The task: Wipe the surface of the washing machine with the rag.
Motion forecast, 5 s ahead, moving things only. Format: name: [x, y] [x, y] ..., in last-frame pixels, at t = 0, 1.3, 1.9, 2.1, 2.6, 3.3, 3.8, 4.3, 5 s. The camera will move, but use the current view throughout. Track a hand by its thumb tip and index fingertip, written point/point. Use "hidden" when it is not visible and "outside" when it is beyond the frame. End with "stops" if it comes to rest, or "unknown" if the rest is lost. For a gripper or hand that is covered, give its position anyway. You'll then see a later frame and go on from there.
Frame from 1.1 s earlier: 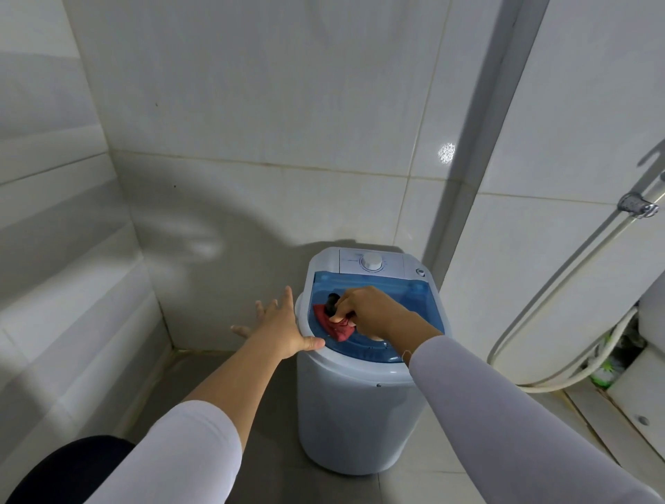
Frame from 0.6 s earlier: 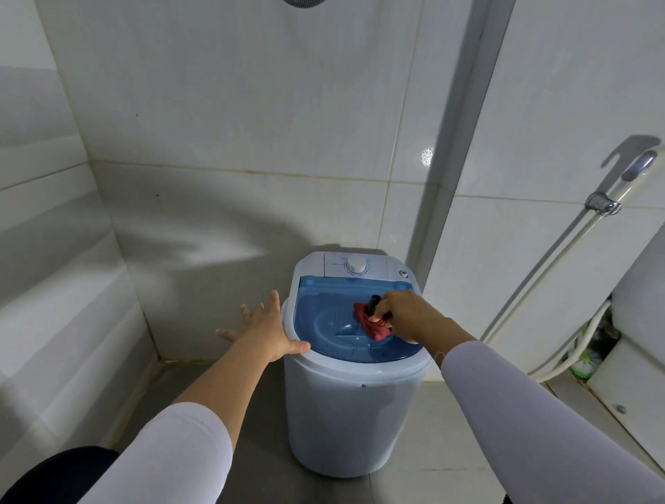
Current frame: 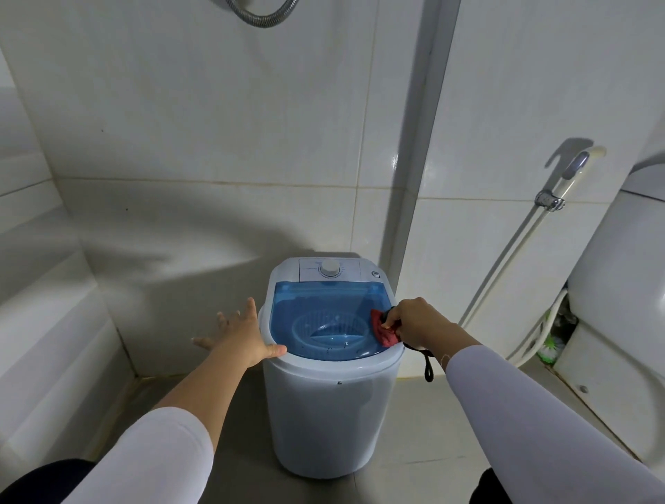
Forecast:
red rag with black trim: [384, 328] [293, 342] [314, 348] [323, 350] [356, 347] [389, 331] [364, 307] [350, 328] [321, 328]
left hand: [287, 347]/[247, 293] [277, 314]/[238, 279] [285, 319]/[246, 282] [294, 326]/[255, 286] [294, 326]/[256, 284] [297, 327]/[264, 287] [302, 313]/[268, 284] [302, 314]/[270, 283] [302, 316]/[271, 288]
right hand: [398, 327]/[383, 324] [301, 343]/[281, 329] [323, 346]/[302, 335] [329, 348]/[311, 334] [356, 348]/[350, 333] [383, 334]/[389, 320] [377, 304]/[347, 284] [342, 315]/[326, 325] [312, 315]/[297, 320]

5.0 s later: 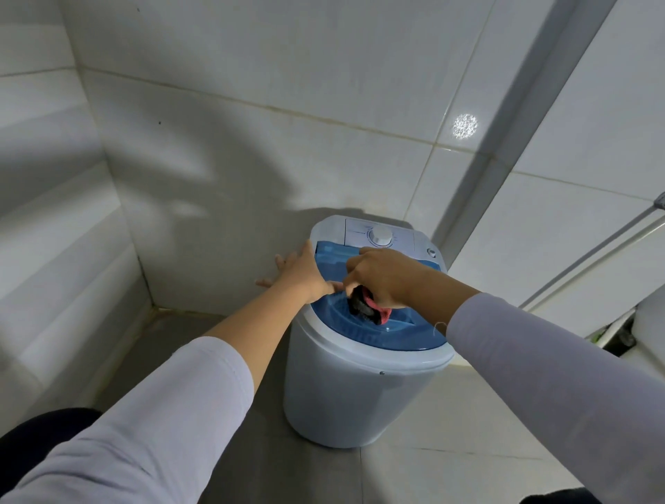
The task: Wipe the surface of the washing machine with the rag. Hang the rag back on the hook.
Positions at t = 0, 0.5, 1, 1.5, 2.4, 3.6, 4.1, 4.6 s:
red rag with black trim: [369, 307] [406, 314] [374, 298] [401, 281] [371, 247] [214, 93] outside outside
left hand: [344, 286]/[311, 247] [343, 284]/[309, 235] [344, 285]/[309, 235] [347, 277]/[333, 242] [392, 185]/[377, 195] [210, 31]/[215, 37] outside outside
right hand: [361, 290]/[341, 291] [388, 294]/[372, 303] [389, 279]/[356, 284] [399, 264]/[405, 270] [423, 213]/[420, 207] [237, 38]/[231, 41] outside outside

